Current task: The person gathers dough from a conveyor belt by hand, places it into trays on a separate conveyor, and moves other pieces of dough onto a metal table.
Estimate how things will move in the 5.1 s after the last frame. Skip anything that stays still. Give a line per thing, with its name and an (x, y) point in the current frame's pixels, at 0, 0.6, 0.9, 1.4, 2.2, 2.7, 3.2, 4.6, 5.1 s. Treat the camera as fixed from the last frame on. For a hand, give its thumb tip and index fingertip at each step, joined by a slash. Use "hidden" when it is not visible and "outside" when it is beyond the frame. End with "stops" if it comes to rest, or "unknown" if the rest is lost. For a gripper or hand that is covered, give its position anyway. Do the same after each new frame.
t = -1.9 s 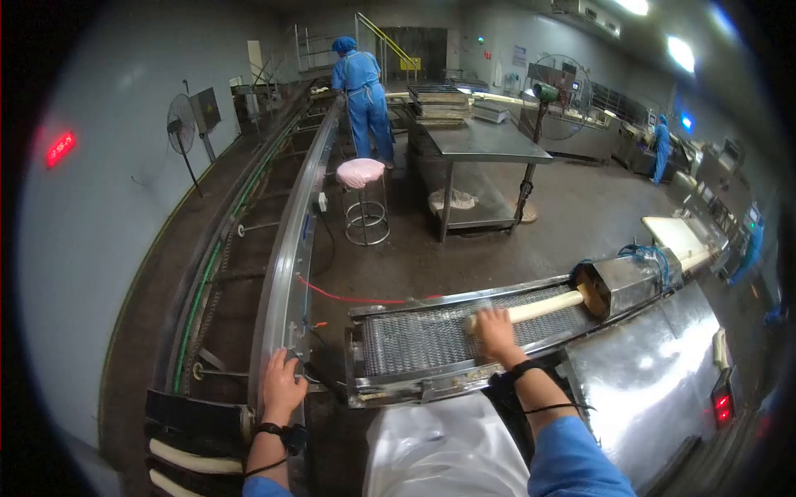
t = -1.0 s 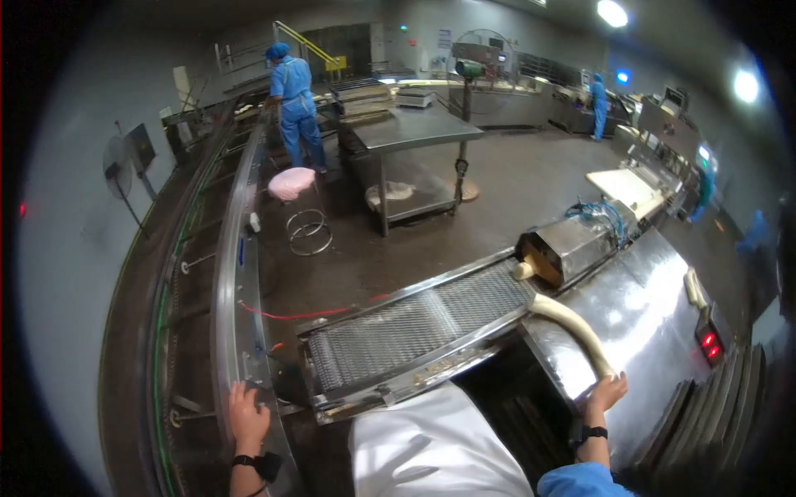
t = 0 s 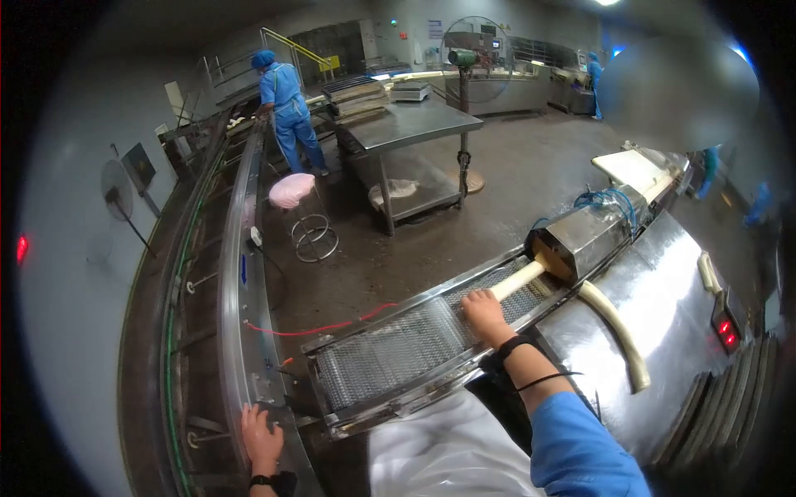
long pale dough log: (621, 333) (621, 333) (621, 333) (592, 324) (634, 325) stops
long pale dough log: (512, 283) (572, 324) (603, 326) (579, 339) (626, 334) stops
long pale dough log: hidden hidden hidden (536, 270) (517, 279) (564, 306) (612, 336) (621, 346) (621, 346)
right hand: (471, 313)/(466, 305) (618, 360)/(617, 355) (623, 355)/(639, 348) (580, 353)/(603, 331) (492, 306)/(484, 288) unknown

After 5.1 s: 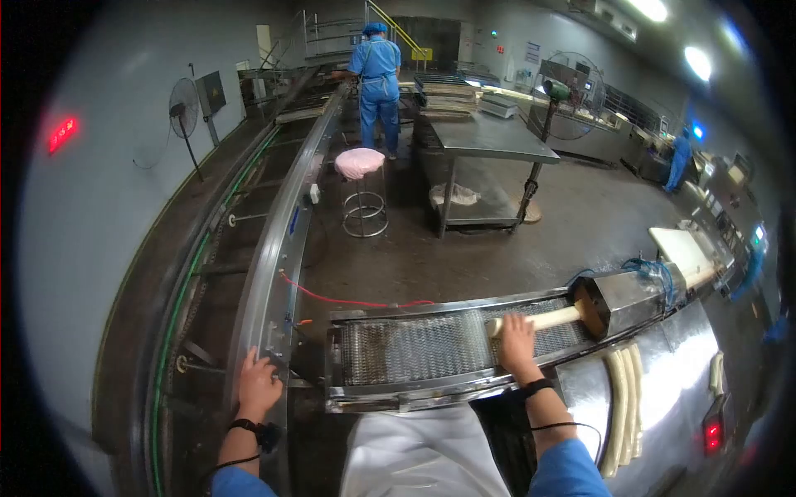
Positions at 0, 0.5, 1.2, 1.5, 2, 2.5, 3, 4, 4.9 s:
long pale dough log: (539, 322) (530, 330) (614, 402) (620, 403) (613, 393) (613, 393) (613, 393) (640, 397) (629, 410)
long pale dough log: hidden hidden (571, 315) (571, 315) (571, 315) (520, 331) (556, 340) (644, 406) (622, 417)
right hand: (503, 341)/(507, 316) (529, 359)/(537, 344) (587, 417)/(590, 411) (596, 392)/(600, 380) (566, 369)/(587, 357) (498, 336)/(494, 315) (578, 374)/(583, 364) (595, 417)/(608, 401) (617, 465)/(640, 460)

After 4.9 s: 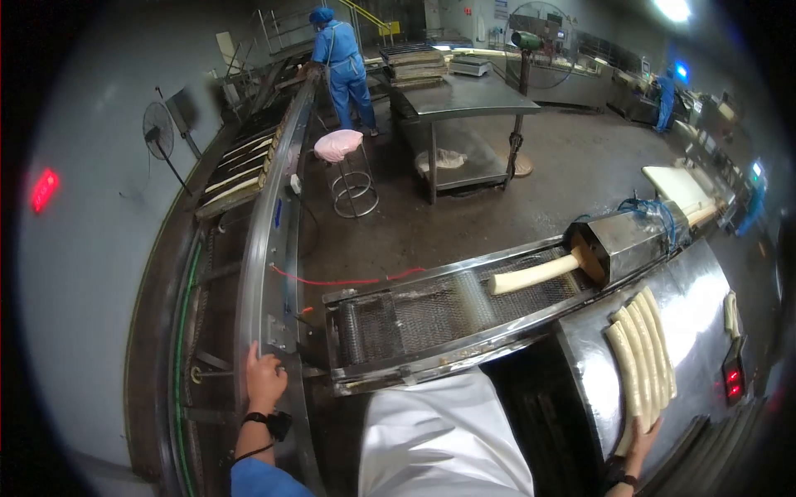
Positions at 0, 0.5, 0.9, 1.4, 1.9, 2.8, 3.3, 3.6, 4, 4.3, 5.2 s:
long pale dough log: (628, 375) (646, 368) stops
long pale dough log: (535, 276) (535, 276) (535, 276) (466, 296) (428, 323) (420, 359) (586, 309) (612, 345) (618, 327) (615, 323) (595, 292)
long pale dough log: hidden hidden hidden (580, 281) (580, 281) (580, 281) (580, 281) (484, 287) (454, 282) (437, 275) (209, 230)
left hand: (280, 372)/(278, 363) (280, 372)/(279, 365) (333, 347)/(321, 330) (425, 325)/(416, 303) (387, 359)/(375, 338) (445, 404)/(438, 387) (529, 302)/(546, 296) (437, 319)/(425, 289) (425, 307)/(422, 284) (389, 308)/(387, 290) (241, 192)/(241, 198)
right hand: (637, 421)/(660, 414) (647, 432)/(652, 433) (656, 397)/(666, 402) (624, 398)/(652, 370) (621, 399)/(648, 375) (596, 389)/(611, 358) (609, 364)/(615, 351) (615, 404)/(644, 380) (619, 384)/(640, 354) (618, 393)/(635, 361) (606, 343)/(612, 331)

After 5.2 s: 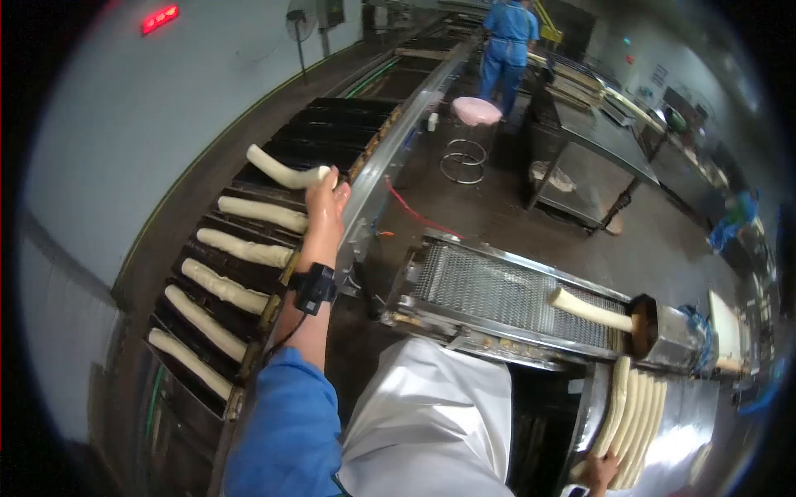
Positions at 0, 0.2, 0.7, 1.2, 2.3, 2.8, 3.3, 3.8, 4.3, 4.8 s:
long pale dough log: (629, 420) (631, 407) (519, 153) (323, 126) (334, 120) (333, 129) (330, 139) (330, 139) hidden hidden
long pale dough log: (623, 417) (624, 403) (528, 177) (318, 147) (318, 147) (318, 147) (318, 147) (327, 144) hidden hidden
long pale dough log: (614, 413) (607, 396) (451, 160) (302, 165) (302, 165) (302, 165) (302, 165) hidden hidden hidden
long pale dough log: hidden hidden hidden hidden (542, 117) (542, 117) (533, 121) (514, 74) (646, 176) (657, 176)
left hand: (330, 166)/(329, 167) (327, 202)/(317, 198) (345, 256)/(347, 245) (344, 232)/(344, 222) (363, 129)/(348, 121) (332, 100)/(331, 111) (264, 167)/(251, 192) (328, 111)/(316, 108) (447, 113)/(450, 107) (454, 108)/(455, 104)
right hand: (592, 458)/(605, 449) (593, 429)/(593, 428) (565, 136)/(554, 142) (466, 200)/(470, 194) (468, 94)/(465, 87) (526, 155)/(525, 154) (523, 154)/(524, 146) (519, 108)/(522, 108) (647, 218)/(644, 219) (600, 145)/(605, 144)

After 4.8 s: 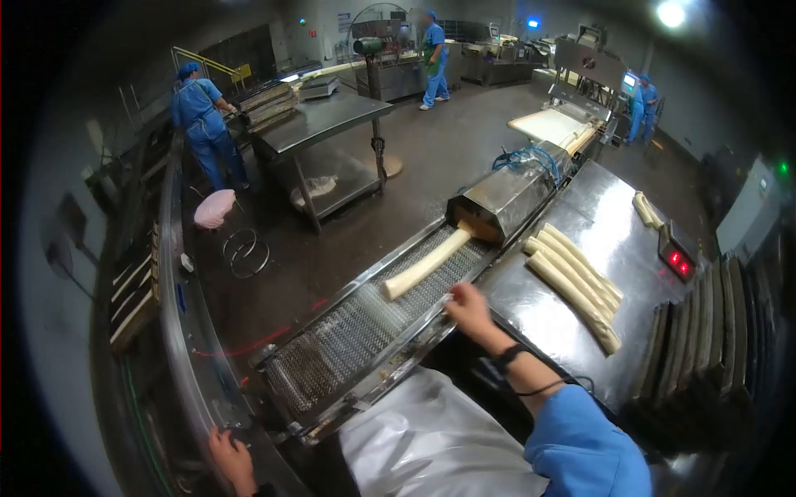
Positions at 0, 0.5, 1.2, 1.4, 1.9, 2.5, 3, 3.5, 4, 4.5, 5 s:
long pale dough log: (428, 263) (426, 265) (561, 300) (568, 306) (571, 302) (565, 287) stops
long pale dough log: hidden hidden (437, 265) (437, 265) (437, 265) (437, 265) (405, 281) (449, 292) (563, 302) (560, 292) (550, 294)
left hand: (233, 445)/(225, 435) (237, 445)/(227, 435) (235, 445)/(228, 436) (235, 445)/(228, 437) (234, 444)/(228, 435) (235, 441)/(229, 432) (234, 439)/(228, 431) (234, 440)/(229, 431) (242, 447)/(234, 437) (266, 480)/(252, 465) (284, 457)/(271, 440)
right hand: (449, 305)/(451, 292) (375, 321)/(368, 311) (581, 331)/(581, 327) (544, 324)/(543, 319) (542, 303)/(546, 285) (526, 283)/(533, 271) (385, 311)/(370, 295) (506, 286)/(508, 276) (579, 346)/(602, 331) (568, 319)/(584, 289) (579, 343)/(591, 308)

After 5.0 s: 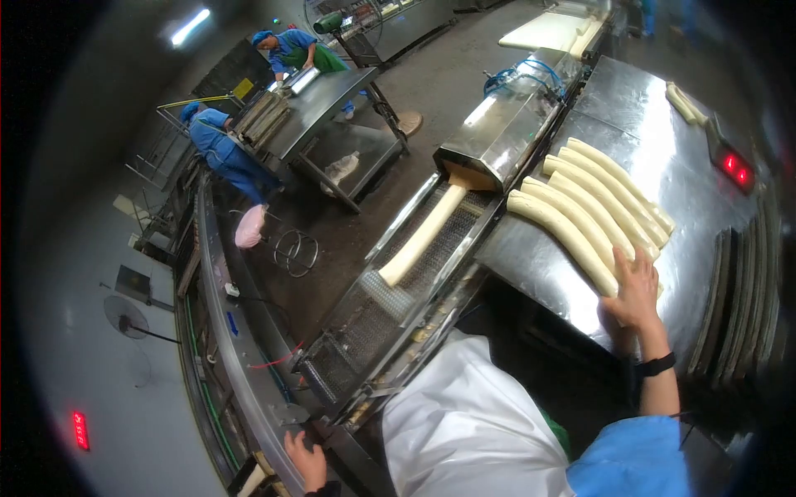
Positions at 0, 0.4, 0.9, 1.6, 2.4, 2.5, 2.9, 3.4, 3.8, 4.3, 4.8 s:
long pale dough log: (423, 235) (423, 235) (384, 271) (345, 344) (417, 365) (421, 340) (554, 256) (553, 248) (545, 245) stops
long pale dough log: hidden hidden hidden (413, 248) (413, 248) (413, 248) (413, 248) (390, 276) (369, 319) (342, 355) (269, 383)
left hand: (316, 448)/(304, 436) (358, 344)/(349, 322) (376, 324)/(359, 306) (349, 386)/(333, 376) (415, 393)/(421, 369) (406, 379)/(428, 338) (435, 314)/(420, 281) (369, 334)/(351, 315) (372, 361)/(356, 351) (346, 394)/(329, 382) (259, 386)/(270, 382)
right hand: (608, 301)/(619, 248) (607, 299)/(619, 247) (601, 296)/(616, 242) (598, 295)/(616, 242) (466, 350)/(456, 303) (458, 350)/(453, 307) (593, 302)/(614, 263) (588, 303)/(606, 254) (568, 289)/(569, 242) (592, 319)/(594, 274) (587, 313)/(590, 267)

